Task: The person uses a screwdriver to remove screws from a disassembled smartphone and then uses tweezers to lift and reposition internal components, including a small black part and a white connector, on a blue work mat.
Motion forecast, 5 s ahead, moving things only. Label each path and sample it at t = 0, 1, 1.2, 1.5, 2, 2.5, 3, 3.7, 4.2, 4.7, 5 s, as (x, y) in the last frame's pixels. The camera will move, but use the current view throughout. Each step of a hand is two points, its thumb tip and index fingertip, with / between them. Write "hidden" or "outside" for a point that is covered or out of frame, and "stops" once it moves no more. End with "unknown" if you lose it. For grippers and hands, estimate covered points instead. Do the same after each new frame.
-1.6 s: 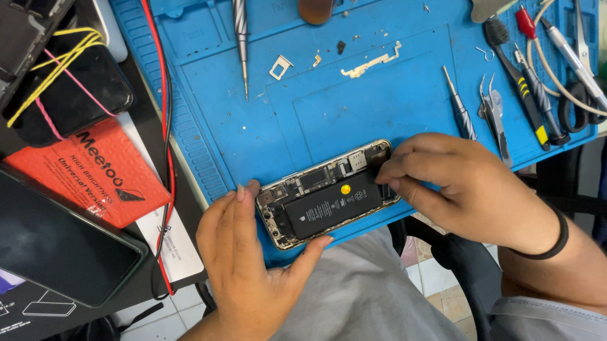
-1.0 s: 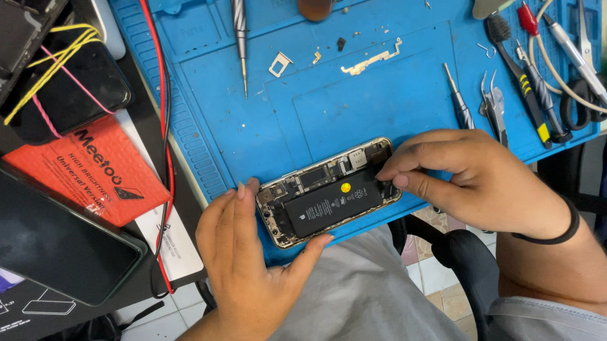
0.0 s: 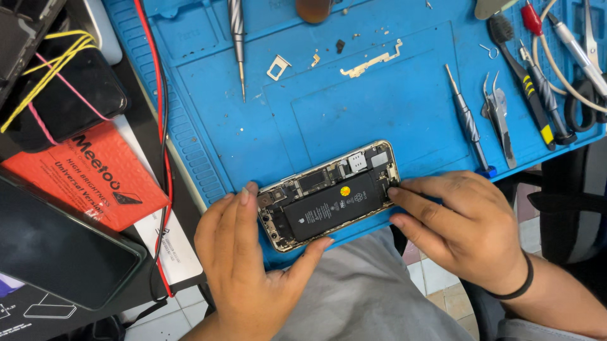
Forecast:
curved metal tweezers with black grip: (499, 120) (499, 120) (499, 120) (499, 120) (499, 120) (499, 120) (499, 120) (499, 120) (510, 110) (537, 202) (527, 224)
left hand: (324, 238)/(247, 189) (324, 241)/(256, 191) (323, 243)/(260, 193) (324, 245)/(284, 203) (324, 242)/(285, 204) (323, 241)/(285, 205) (323, 244)/(285, 203) (345, 272)/(313, 235) (394, 277)/(418, 217) (401, 252)/(419, 210) (391, 247)/(414, 210)
right hand: (393, 220)/(396, 191) (380, 218)/(391, 194) (391, 207)/(397, 182) (385, 206)/(388, 181) (372, 208)/(386, 175) (395, 173)/(405, 154) (385, 172)/(396, 156) (508, 113)/(520, 109) (520, 122)/(533, 108) (563, 207)/(557, 197) (506, 239)/(507, 202)

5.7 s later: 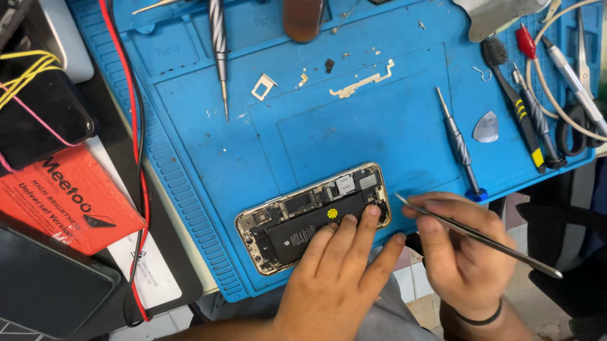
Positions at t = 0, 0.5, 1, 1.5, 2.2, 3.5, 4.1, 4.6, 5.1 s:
curved metal tweezers with black grip: (477, 236) (443, 231) (436, 237) (443, 227) (436, 221) (511, 138) (505, 113) (494, 116) (494, 116)
left hand: (381, 269)/(396, 234) (379, 270)/(385, 237) (380, 270)/(387, 232) (381, 265)/(390, 233) (381, 266)/(390, 234) (277, 284)/(213, 213) (272, 275)/(214, 208) (277, 273)/(217, 210) (278, 279)/(220, 209)
right hand: (425, 213)/(439, 202) (393, 212)/(406, 204) (390, 211)/(402, 208) (393, 208)/(405, 203) (390, 207)/(401, 201) (505, 174)/(530, 151) (494, 148)/(517, 134) (375, 209)/(381, 172) (360, 207)/(376, 169)

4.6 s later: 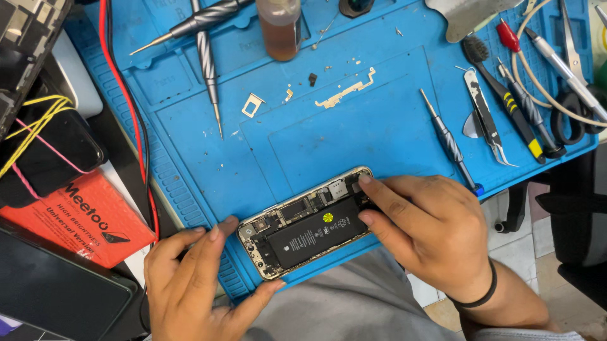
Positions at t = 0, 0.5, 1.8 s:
right hand: (365, 215)/(367, 179) (351, 213)/(363, 176) (357, 215)/(370, 177)

